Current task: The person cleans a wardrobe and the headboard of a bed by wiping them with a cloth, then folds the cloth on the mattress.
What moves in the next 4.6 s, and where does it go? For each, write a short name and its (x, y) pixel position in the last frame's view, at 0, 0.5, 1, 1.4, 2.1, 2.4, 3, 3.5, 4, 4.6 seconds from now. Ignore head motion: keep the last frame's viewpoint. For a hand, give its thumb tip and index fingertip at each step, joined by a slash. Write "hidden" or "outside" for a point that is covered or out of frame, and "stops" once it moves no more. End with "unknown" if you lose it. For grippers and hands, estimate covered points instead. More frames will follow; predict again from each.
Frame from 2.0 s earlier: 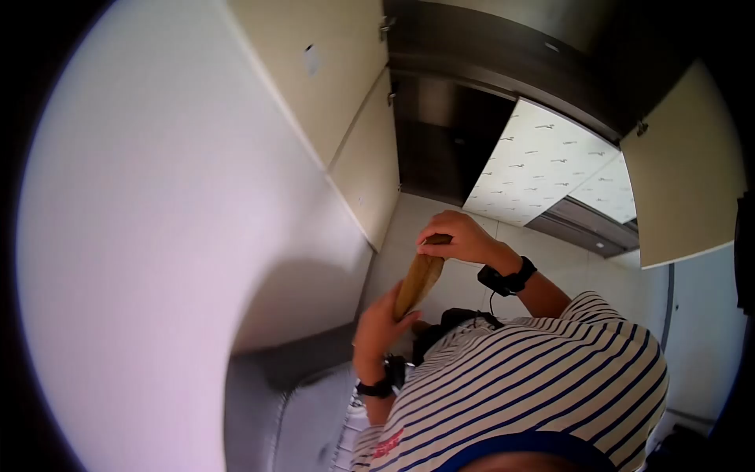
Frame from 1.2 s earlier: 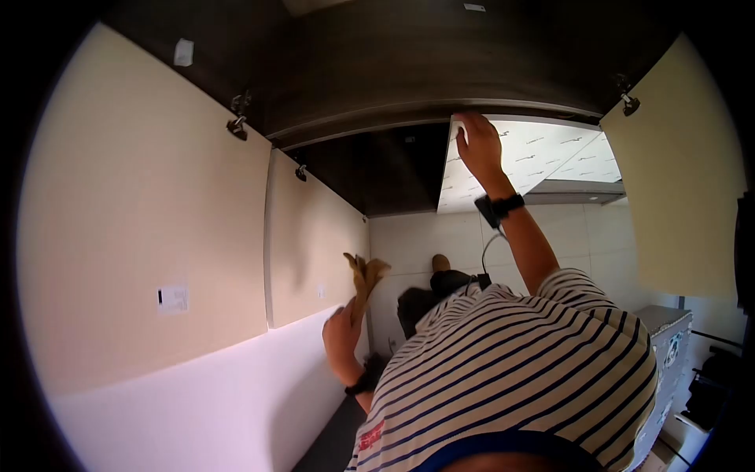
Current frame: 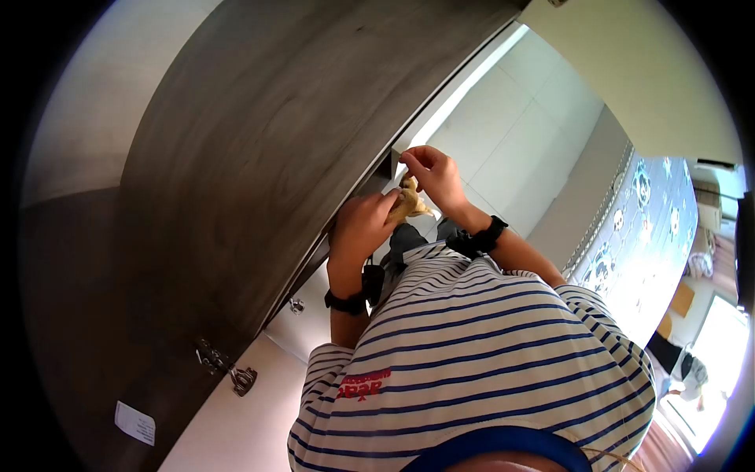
yellow-brown cloth: (408, 202) (397, 187) (408, 178) (440, 195) (541, 222) (562, 215) (571, 199) (591, 186) (595, 182) (600, 178)
short cream wardrobe door with printed film: (460, 85) (469, 86) (475, 85) (482, 96) (539, 125) (551, 129) (554, 123) (558, 98) (558, 99) (561, 105)
left hand: (395, 214)/(398, 190) (398, 201)/(384, 155) (409, 184)/(405, 137) (429, 198)/(432, 159) (539, 227)/(534, 172) (567, 218)/(559, 164) (568, 194)/(572, 159) (593, 177)/(597, 171) (596, 176)/(606, 175) (597, 171)/(616, 175)
right hand: (404, 156)/(403, 158) (406, 157)/(409, 156) (419, 154)/(416, 163) (449, 172)/(446, 178) (560, 205)/(552, 204) (578, 193)/(569, 197) (605, 194)/(599, 195) (609, 197)/(609, 185) (607, 187)/(606, 181) (595, 218)/(597, 215)

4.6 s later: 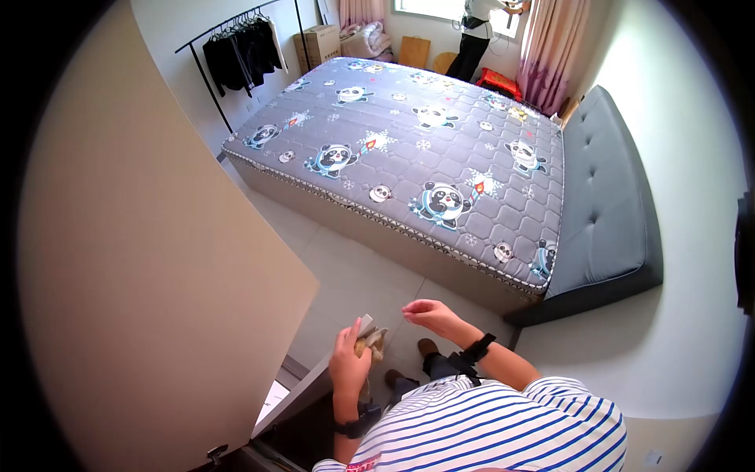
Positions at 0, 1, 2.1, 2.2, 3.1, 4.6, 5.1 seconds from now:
yellow-brown cloth: (370, 345) (340, 309) (320, 321) (321, 319) (315, 326) (338, 281) (285, 213)
short cream wardrobe door with printed film: (309, 389) (288, 394) stops
left hand: (364, 348)/(358, 319) (332, 314)/(308, 302) (317, 358)/(311, 345) (311, 364)/(307, 352) (300, 356)/(284, 344) (340, 287)/(332, 312) (286, 239)/(294, 250)
right hand: (409, 316)/(404, 308) (388, 278)/(387, 276) (349, 299)/(327, 297) (347, 285)/(327, 282) (336, 316)/(317, 311) (333, 252)/(330, 256) (276, 181)/(271, 182)

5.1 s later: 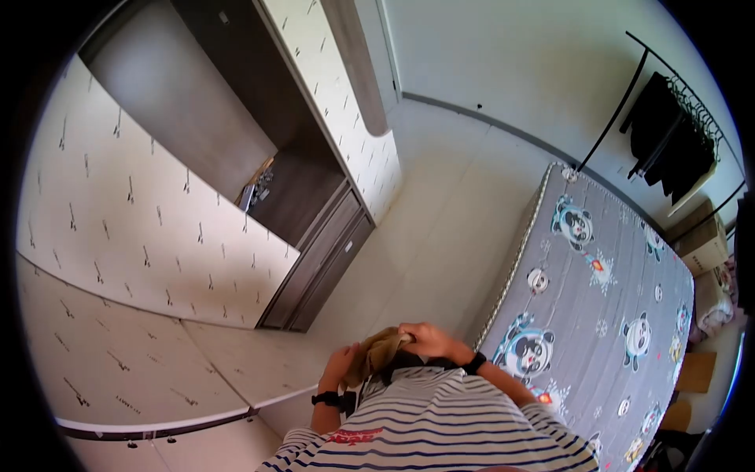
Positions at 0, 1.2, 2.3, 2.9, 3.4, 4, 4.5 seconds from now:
yellow-brown cloth: (376, 352) (429, 111) (412, 42) (361, 46) (344, 43) (335, 98) (331, 55)
left hand: (357, 346)/(355, 350) (453, 116)/(458, 111) (409, 44)/(412, 47) (368, 58)/(351, 55) (352, 49)/(341, 50) (366, 94)/(354, 98) (343, 59)/(336, 55)
right hand: (405, 347)/(402, 339) (464, 130)/(463, 123) (411, 38)/(409, 33) (361, 39)/(358, 34) (333, 42)/(328, 40) (337, 84)/(326, 90) (315, 44)/(311, 40)

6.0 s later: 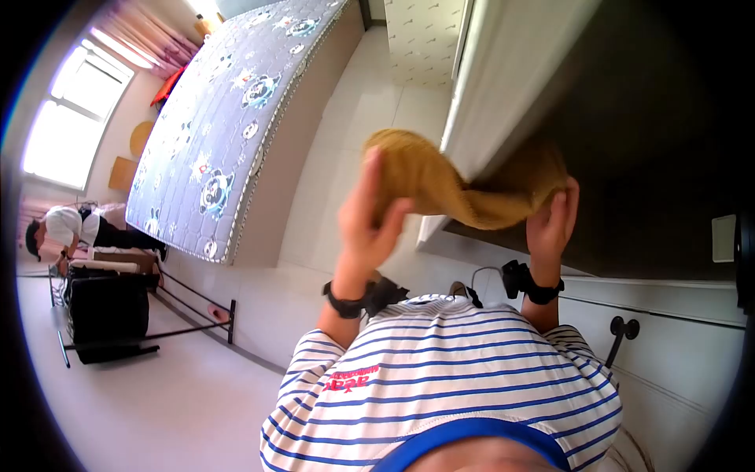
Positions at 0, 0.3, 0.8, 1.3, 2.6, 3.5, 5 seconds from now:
yellow-brown cloth: (460, 192) (463, 181) (461, 184) (448, 192) (406, 88) (347, 23) outside
left hand: (406, 201)/(380, 155) (447, 201)/(443, 145) (429, 193)/(445, 169) (405, 168)/(436, 171) (398, 71)/(415, 79) (316, 22)/(323, 20) outside
right hand: (541, 192)/(540, 171) (469, 197)/(510, 198) (471, 215)/(506, 228) (466, 227)/(494, 258) (460, 102)/(457, 103) (397, 18)/(398, 17) outside

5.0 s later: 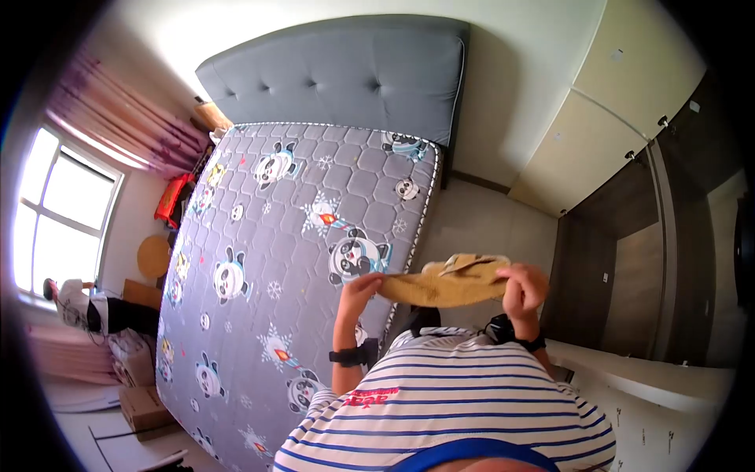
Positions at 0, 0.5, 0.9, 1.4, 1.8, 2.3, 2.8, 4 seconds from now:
yellow-brown cloth: (448, 283) (417, 177) (437, 128) (455, 28) (442, 28) (441, 30) (411, 24) (444, 26)
left hand: (381, 288)/(384, 282) (354, 187)/(356, 177) (361, 160)/(362, 155) (428, 39)/(416, 17) (441, 28)/(435, 16) (437, 23)/(434, 15) (385, 21)/(383, 14) (377, 40)/(373, 31)
right hand: (514, 273)/(499, 275) (475, 159)/(464, 160) (490, 119)/(478, 109) (488, 40)/(485, 27) (454, 36)/(452, 24) (454, 35)/(454, 26) (426, 25)/(428, 10) (494, 20)/(491, 13)

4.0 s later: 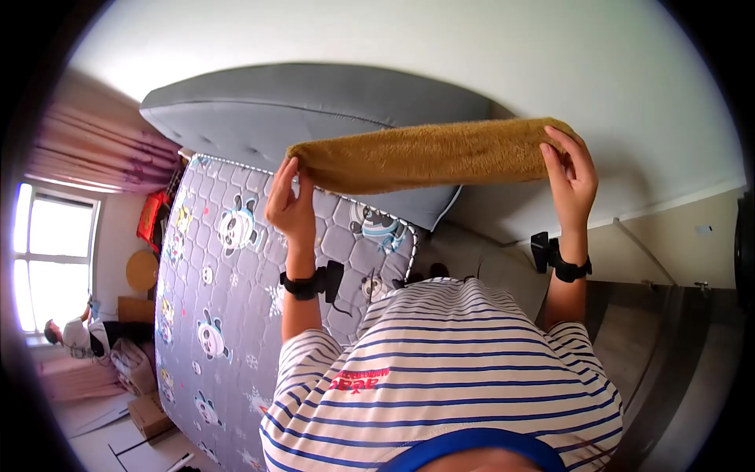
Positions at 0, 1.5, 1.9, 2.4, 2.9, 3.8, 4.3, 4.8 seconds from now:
yellow-brown cloth: (431, 156) (401, 143) (521, 268) (587, 289) (649, 274) (632, 381) (628, 390) (615, 375)
tall cream wardrobe door with printed film: (684, 242) (684, 242) (684, 242) (684, 242) (713, 213) hidden (716, 343) (724, 346)
left hand: (302, 171)/(291, 157) (376, 108)/(390, 116) (502, 232)/(494, 239) (589, 256)/(575, 247) (675, 217)/(678, 201) (646, 395)/(665, 384) (625, 379)/(632, 379) (614, 365)/(624, 366)
right hand: (545, 145)/(546, 128) (449, 174)/(447, 164) (559, 274)/(563, 267) (602, 309)/(606, 302) (646, 311)/(654, 301) (625, 392)/(637, 392) (650, 408)/(644, 413) (643, 408)/(641, 416)

